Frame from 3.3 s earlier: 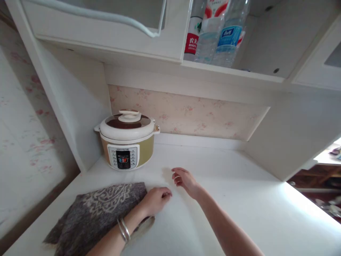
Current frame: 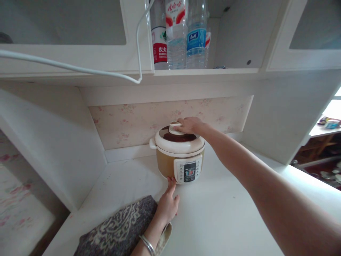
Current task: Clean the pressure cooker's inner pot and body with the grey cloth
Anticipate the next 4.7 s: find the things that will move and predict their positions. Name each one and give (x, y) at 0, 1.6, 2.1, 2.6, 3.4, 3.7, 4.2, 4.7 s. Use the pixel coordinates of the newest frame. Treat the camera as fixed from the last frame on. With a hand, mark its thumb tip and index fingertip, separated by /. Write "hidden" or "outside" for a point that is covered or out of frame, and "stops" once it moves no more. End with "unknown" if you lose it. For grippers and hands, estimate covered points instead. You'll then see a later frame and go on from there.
gold and white pressure cooker body: (181, 164) (181, 160) (181, 160) (181, 160) (183, 159) (189, 158) stops
white and brown cooker lid: (180, 138) (237, 153) (231, 149) (233, 154) (238, 156) stops
gold inner pot with black lining: hidden (180, 138) (180, 138) (180, 138) (181, 137) (188, 137) (191, 137) (191, 137)
left hand: (179, 196)/(173, 177) (178, 194)/(171, 177) (180, 196)/(172, 177) (178, 195)/(171, 177) (165, 176)/(160, 162) (170, 177)/(167, 163) (174, 135)/(172, 142) (175, 139)/(172, 140)
right hand: (173, 128)/(179, 124) (237, 153)/(235, 151) (231, 156)/(227, 157) (224, 163)/(225, 163) (224, 173)/(225, 170) (225, 175)/(226, 170) (221, 178)/(220, 174) (218, 179)/(216, 176)

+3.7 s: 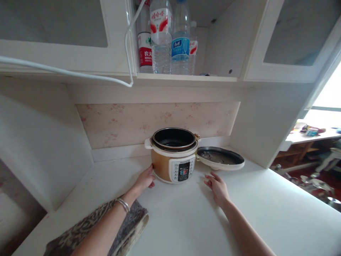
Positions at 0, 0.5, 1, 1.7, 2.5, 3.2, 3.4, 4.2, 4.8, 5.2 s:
gold inner pot with black lining: (174, 139) (176, 139) (176, 139) (176, 136) (136, 114) (100, 166) (108, 171) stops
grey patterned cloth: (96, 229) (96, 229) (96, 229) (96, 229) (96, 229) (96, 229) (96, 229) (96, 229) outside (104, 244)
left hand: (154, 178)/(153, 164) (158, 137)/(156, 144) (160, 141)/(157, 141) (159, 132)/(156, 132) (107, 109)/(100, 114) (80, 164)/(72, 171) (90, 170)/(84, 176) unknown
right hand: (207, 177)/(209, 172) (202, 180)/(202, 176) (200, 181)/(199, 178) (201, 180)/(199, 179) (200, 182)/(199, 180) (199, 185)/(198, 183) (199, 186)/(198, 184) (140, 214)/(145, 204) (148, 226)/(136, 237) (141, 207)/(125, 216)

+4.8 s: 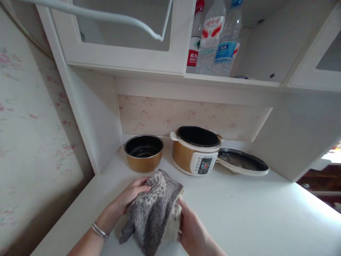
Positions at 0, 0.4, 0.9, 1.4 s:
grey patterned cloth: (155, 210) (157, 198) (159, 196) (168, 154)
left hand: (152, 188)/(156, 181) (152, 182)/(155, 172) (151, 180)/(153, 170) (138, 168)/(138, 162)
right hand: (178, 199)/(168, 205) (173, 184)/(160, 188) (172, 184)/(162, 186) (167, 145)/(167, 141)

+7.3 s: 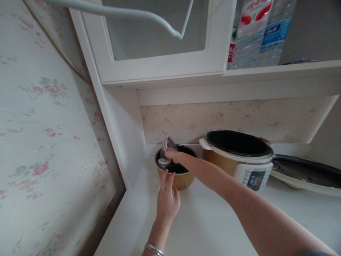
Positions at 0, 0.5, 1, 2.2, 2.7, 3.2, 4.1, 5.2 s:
grey patterned cloth: hidden (170, 161) (173, 166) (229, 193) (205, 177) (198, 178) stops
left hand: (173, 189)/(175, 173) (173, 189)/(175, 173) (173, 188)/(175, 173) (178, 186)/(177, 174) (176, 183)/(176, 173) (169, 181)/(166, 171) (170, 190)/(173, 173) (167, 186)/(166, 170)

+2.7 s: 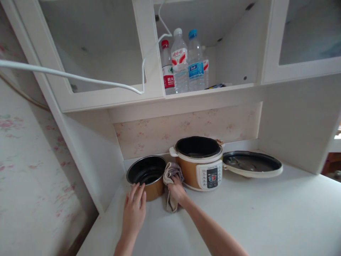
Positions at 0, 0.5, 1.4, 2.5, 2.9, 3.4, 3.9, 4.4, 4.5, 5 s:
left hand: (144, 194)/(144, 184) (137, 194)/(135, 184) (139, 202)/(140, 185) (137, 199)/(134, 183) (133, 202)/(139, 183) (131, 178)/(135, 176) (140, 180)/(143, 176) (146, 182)/(146, 182) (142, 179)/(143, 176) (142, 181)/(142, 180)
right hand: (171, 186)/(166, 178) (166, 194)/(164, 178) stops

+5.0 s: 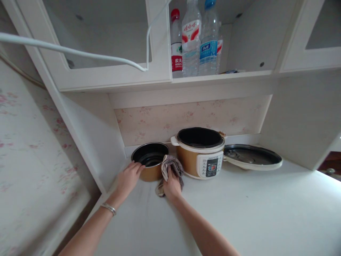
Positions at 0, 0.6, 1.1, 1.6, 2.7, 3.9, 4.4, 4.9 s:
gold inner pot with black lining: (150, 161) (151, 161) (150, 160) (155, 165) stops
grey patterned cloth: (170, 171) (171, 171) (169, 176) (168, 183) (175, 122) hidden hidden (196, 142)
left hand: (143, 167)/(143, 166) (142, 166)/(143, 165) (145, 170)/(147, 167) (158, 181)/(161, 173) (182, 111)/(182, 110) unknown
right hand: (167, 179)/(169, 165) (167, 180)/(170, 165) (167, 185)/(165, 169) (166, 186)/(165, 165) (213, 203)/(208, 202) (217, 204)/(209, 205) stops

